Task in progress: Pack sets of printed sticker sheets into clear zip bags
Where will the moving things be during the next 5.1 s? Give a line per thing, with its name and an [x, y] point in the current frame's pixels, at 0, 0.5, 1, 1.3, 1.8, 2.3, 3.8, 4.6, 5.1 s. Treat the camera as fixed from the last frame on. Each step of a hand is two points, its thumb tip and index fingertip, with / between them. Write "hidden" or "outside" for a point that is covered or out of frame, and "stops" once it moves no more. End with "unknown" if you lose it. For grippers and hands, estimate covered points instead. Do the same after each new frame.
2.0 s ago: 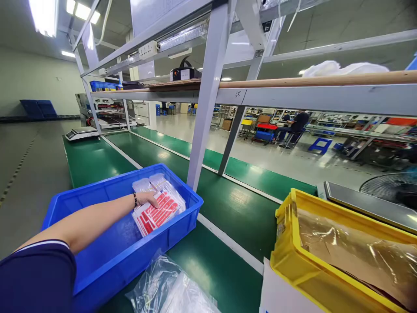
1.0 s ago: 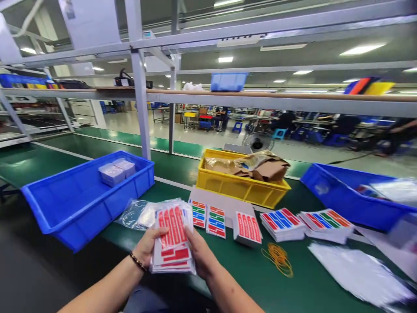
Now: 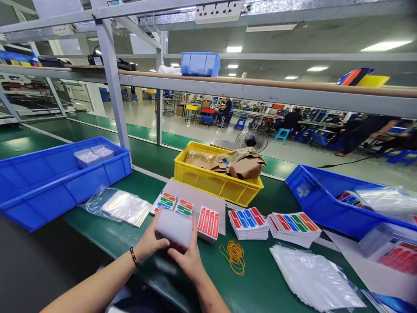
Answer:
stack of bagged sticker sheets: [174, 230] [173, 236] [199, 182] [201, 177] [198, 184] [198, 182] [193, 182] stops
thin packet of sticker sheets: hidden hidden hidden hidden hidden hidden [189, 181] [188, 249] [197, 221]
left hand: [167, 241]/[162, 206] [166, 247]/[172, 239] [183, 190]/[188, 183] [190, 184]/[194, 175] [196, 176]/[196, 173] [192, 174]/[189, 169] [182, 196]/[180, 194] [164, 234]/[168, 226] [162, 223]/[170, 228]
right hand: [170, 247]/[194, 218] [176, 252]/[182, 230] unknown

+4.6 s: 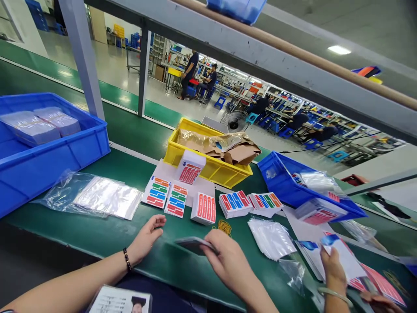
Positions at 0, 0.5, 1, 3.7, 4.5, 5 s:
thin packet of sticker sheets: [195, 245] [217, 226] [227, 236] [179, 190] hidden hidden
left hand: [165, 230]/[166, 218] [163, 221]/[168, 220] [165, 224]/[168, 226] [173, 191]/[181, 189] [185, 162]/[183, 155] [185, 157]/[180, 151]
right hand: [201, 242]/[203, 250] [219, 240]/[218, 242] [221, 253]/[239, 264] [190, 190]/[188, 180] [192, 172]/[196, 166] [207, 166]/[210, 162]

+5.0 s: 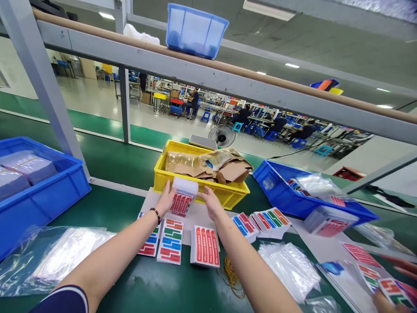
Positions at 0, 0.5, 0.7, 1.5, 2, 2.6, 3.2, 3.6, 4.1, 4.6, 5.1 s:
clear zip bag: hidden hidden hidden [87, 265] [93, 264] [141, 303] [137, 296] [137, 294] [139, 291] [136, 296] [139, 298]
left hand: [175, 186]/[169, 179] [178, 292]/[179, 261] outside/[180, 276] [96, 269]/[90, 269] [107, 268]/[104, 272] [159, 265]/[155, 274] [163, 262]/[156, 276] [159, 266]/[151, 278] [160, 261]/[153, 275] [163, 268]/[155, 283] [157, 264]/[152, 278]
right hand: [200, 193]/[203, 187] [220, 253]/[227, 240] [224, 265]/[234, 250] [170, 288]/[164, 285] [153, 281]/[149, 283] [160, 264]/[153, 252] [159, 267]/[159, 275] [160, 264]/[165, 274] [159, 267]/[163, 274] [157, 274]/[158, 287] [161, 265]/[169, 267]

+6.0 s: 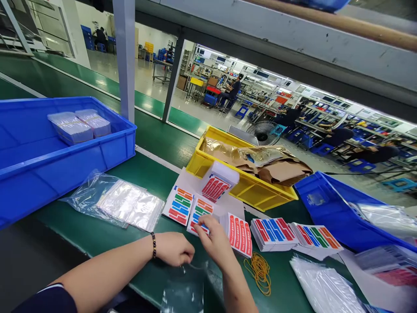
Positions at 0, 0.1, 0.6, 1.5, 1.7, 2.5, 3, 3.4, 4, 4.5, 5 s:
clear zip bag: [184, 288] [184, 295] [183, 288] [217, 274] [217, 274] [217, 274] [195, 264] [193, 266] [185, 267] [187, 266] [185, 269]
multicolored sticker sheet: [180, 205] [180, 206] [182, 198] [195, 246] [194, 242] [190, 254] [231, 236] [215, 238] [182, 271] stops
red sticker sheet: [239, 235] [239, 235] [239, 235] [238, 231] [239, 232] [193, 232] [231, 221] [213, 228] [181, 268] [184, 267] [183, 272]
left hand: [187, 261]/[186, 267] [186, 273]/[185, 277] [195, 272]/[189, 273] [199, 232]/[200, 229] [199, 231]/[199, 229] [199, 227]/[199, 227] [192, 237]/[191, 238] [196, 239]/[192, 244] [198, 235]/[197, 237] [197, 234]/[192, 236] [197, 239]/[194, 244]
right hand: [194, 227]/[195, 227] [182, 225]/[184, 209] [185, 210]/[183, 209] [243, 232]/[248, 243] [245, 233]/[253, 245] [204, 233]/[205, 226] [236, 230]/[240, 225] [224, 231]/[228, 223] [200, 248]/[193, 246] [200, 244]/[199, 240] [198, 244]/[199, 246]

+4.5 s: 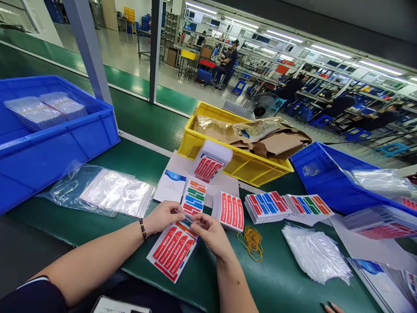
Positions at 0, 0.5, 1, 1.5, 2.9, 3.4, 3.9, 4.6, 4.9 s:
clear zip bag: [174, 249] [174, 251] [174, 251] [175, 257] [172, 263] stops
multicolored sticker sheet: [174, 250] [174, 253] [174, 252] [175, 258] [176, 262] hidden hidden hidden hidden
red sticker sheet: [174, 249] [174, 252] [174, 251] [175, 257] [172, 260] stops
clear zip bag: hidden hidden hidden [135, 196] [149, 199] [174, 237] [173, 239] [165, 226] [170, 226]
left hand: [186, 216]/[183, 218] [187, 221]/[185, 225] [184, 218]/[183, 222] [186, 224]/[185, 228] [149, 199]/[142, 206] [190, 212]/[184, 219] [187, 212]/[182, 221] [186, 218]/[181, 225] [183, 222]/[176, 228]
right hand: [190, 225]/[190, 221] [188, 225]/[190, 227] [190, 224]/[191, 225] [188, 224]/[189, 230] [188, 219]/[184, 222] [190, 219]/[183, 206] [182, 223]/[180, 212] [186, 223]/[182, 224] [194, 214]/[195, 225]

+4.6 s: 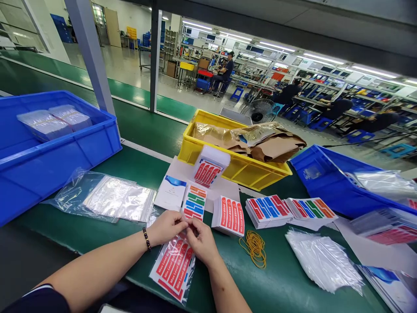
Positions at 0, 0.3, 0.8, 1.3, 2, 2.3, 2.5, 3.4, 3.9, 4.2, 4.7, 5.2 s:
clear zip bag: [166, 231] [171, 232] [171, 256] [178, 259] [197, 268] stops
white and blue leaflet: [171, 192] [171, 192] [171, 192] [171, 192] [185, 213] [188, 245] [185, 253] [174, 240] hidden hidden hidden hidden
multicolored sticker sheet: [195, 202] [195, 202] [195, 202] [195, 202] [195, 202] [195, 200] [194, 203] [192, 233] [183, 231] stops
left hand: [186, 223]/[181, 230] [184, 227]/[176, 233] [183, 222]/[188, 219] [180, 246]/[177, 249] [178, 206]/[187, 211] [183, 236]/[188, 237] [183, 240]/[190, 245] [184, 208]/[195, 218] [189, 218]/[190, 220] stops
right hand: [187, 228]/[182, 229] [195, 219]/[196, 230] [191, 226]/[187, 231] [182, 213]/[177, 210] [194, 214]/[189, 216] [203, 194]/[199, 191] [202, 197]/[201, 194] [206, 207]/[212, 213] [228, 215]/[232, 220] [219, 210]/[234, 209] [225, 209]/[235, 216] [229, 212]/[238, 226]

